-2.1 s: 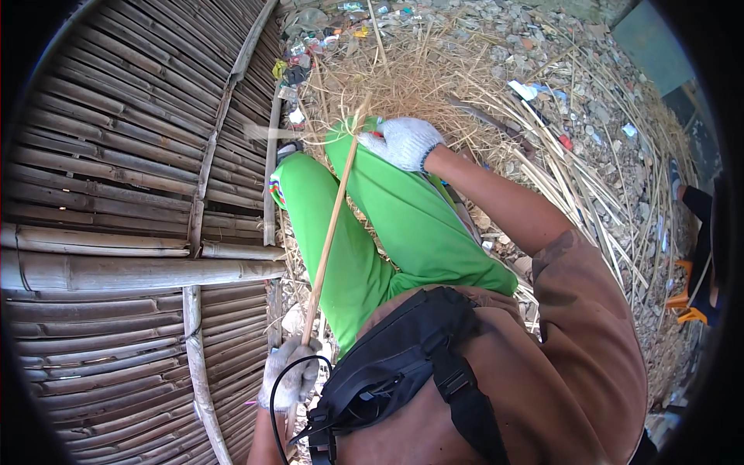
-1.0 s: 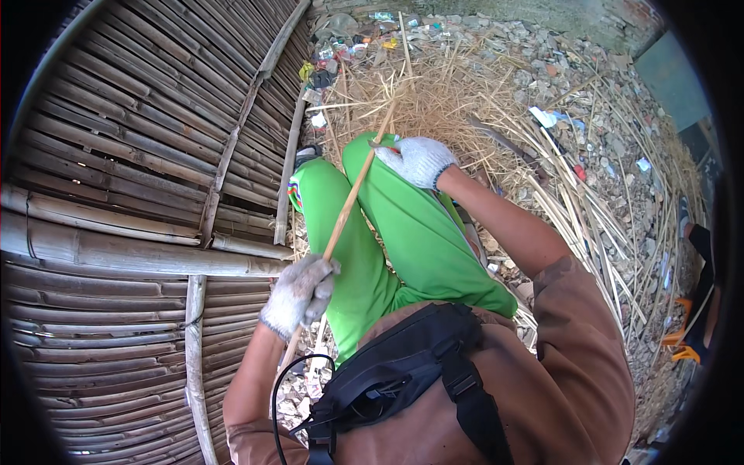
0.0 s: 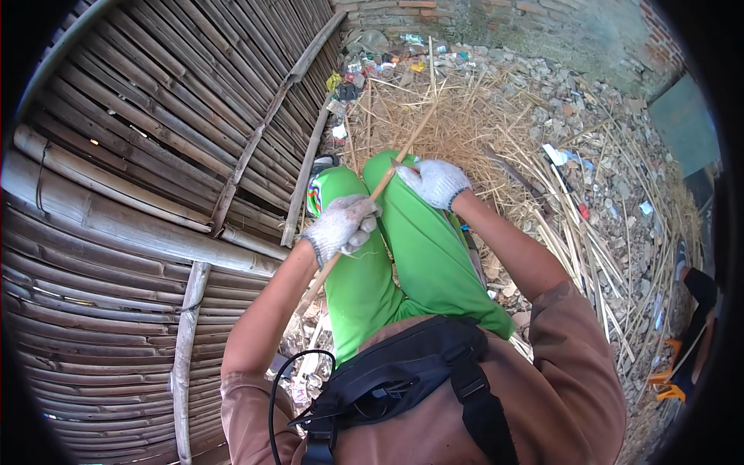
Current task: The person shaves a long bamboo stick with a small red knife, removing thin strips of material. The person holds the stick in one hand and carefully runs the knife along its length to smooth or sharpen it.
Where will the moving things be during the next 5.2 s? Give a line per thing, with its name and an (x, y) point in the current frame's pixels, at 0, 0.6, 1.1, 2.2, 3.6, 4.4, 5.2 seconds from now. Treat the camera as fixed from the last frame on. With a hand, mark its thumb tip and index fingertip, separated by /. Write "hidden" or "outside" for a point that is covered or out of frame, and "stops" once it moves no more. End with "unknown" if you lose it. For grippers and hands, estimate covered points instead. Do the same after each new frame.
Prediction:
long bamboo stick: (367, 206) (331, 286) (355, 230) (313, 289) (306, 285) (366, 201) (315, 291)
left hand: (372, 206)/(374, 218) (310, 326)/(317, 336) (357, 246)/(356, 262) (296, 327)/(297, 318) (277, 330)/(276, 331) (368, 203)/(362, 219) (295, 334)/(293, 338)

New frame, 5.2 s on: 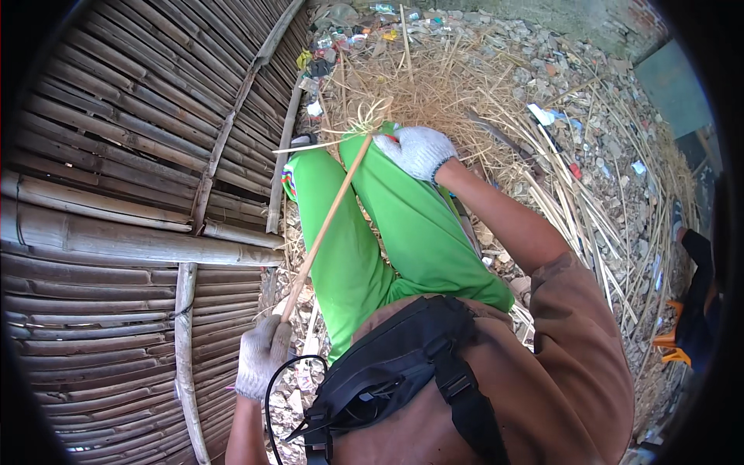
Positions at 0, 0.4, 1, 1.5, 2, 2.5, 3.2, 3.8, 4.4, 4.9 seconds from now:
long bamboo stick: (302, 277) (337, 188) (320, 231) (325, 241) (334, 207) (318, 247) (339, 223) (327, 233) (318, 278) (356, 111)
small red knife: (389, 137) (381, 140) (386, 139) (385, 139) (386, 142) (387, 140) (384, 140) (386, 140) (390, 138) (378, 7)
left hand: (287, 324)/(286, 329) (344, 191)/(345, 204) (307, 272)/(311, 285) (317, 268)/(324, 280) (335, 210)/(339, 224) (301, 290)/(308, 302) (335, 237)/(342, 249) (317, 257)/(325, 271) (295, 341)/(308, 352) (355, 190)/(356, 188)
right hand: (377, 140)/(401, 150) (372, 147)/(395, 154) (374, 144)/(398, 154) (374, 145)/(397, 154) (375, 148)/(399, 157) (372, 145)/(399, 155) (372, 147)/(396, 155) (373, 147)/(399, 154) (377, 140)/(402, 149) (363, 12)/(377, 26)

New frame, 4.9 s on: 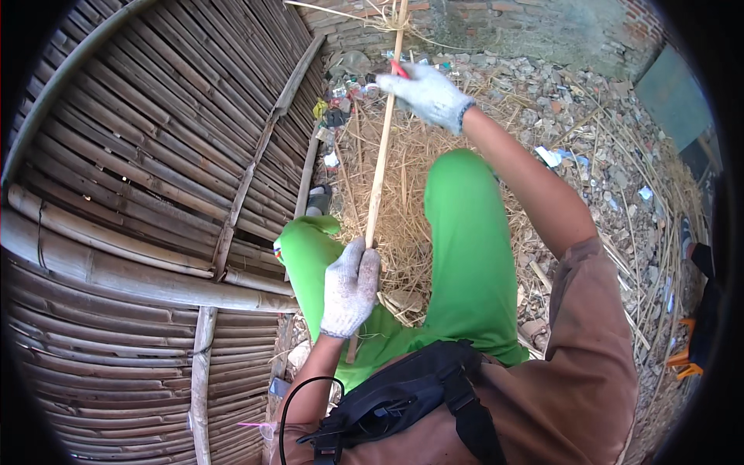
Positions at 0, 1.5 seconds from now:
long bamboo stick: (379, 177) (424, 190)
small red knife: (399, 70) (453, 128)
left hand: (378, 253)/(378, 250) (431, 190)/(431, 192)
right hand: (385, 76)/(397, 87) (438, 134)/(433, 154)

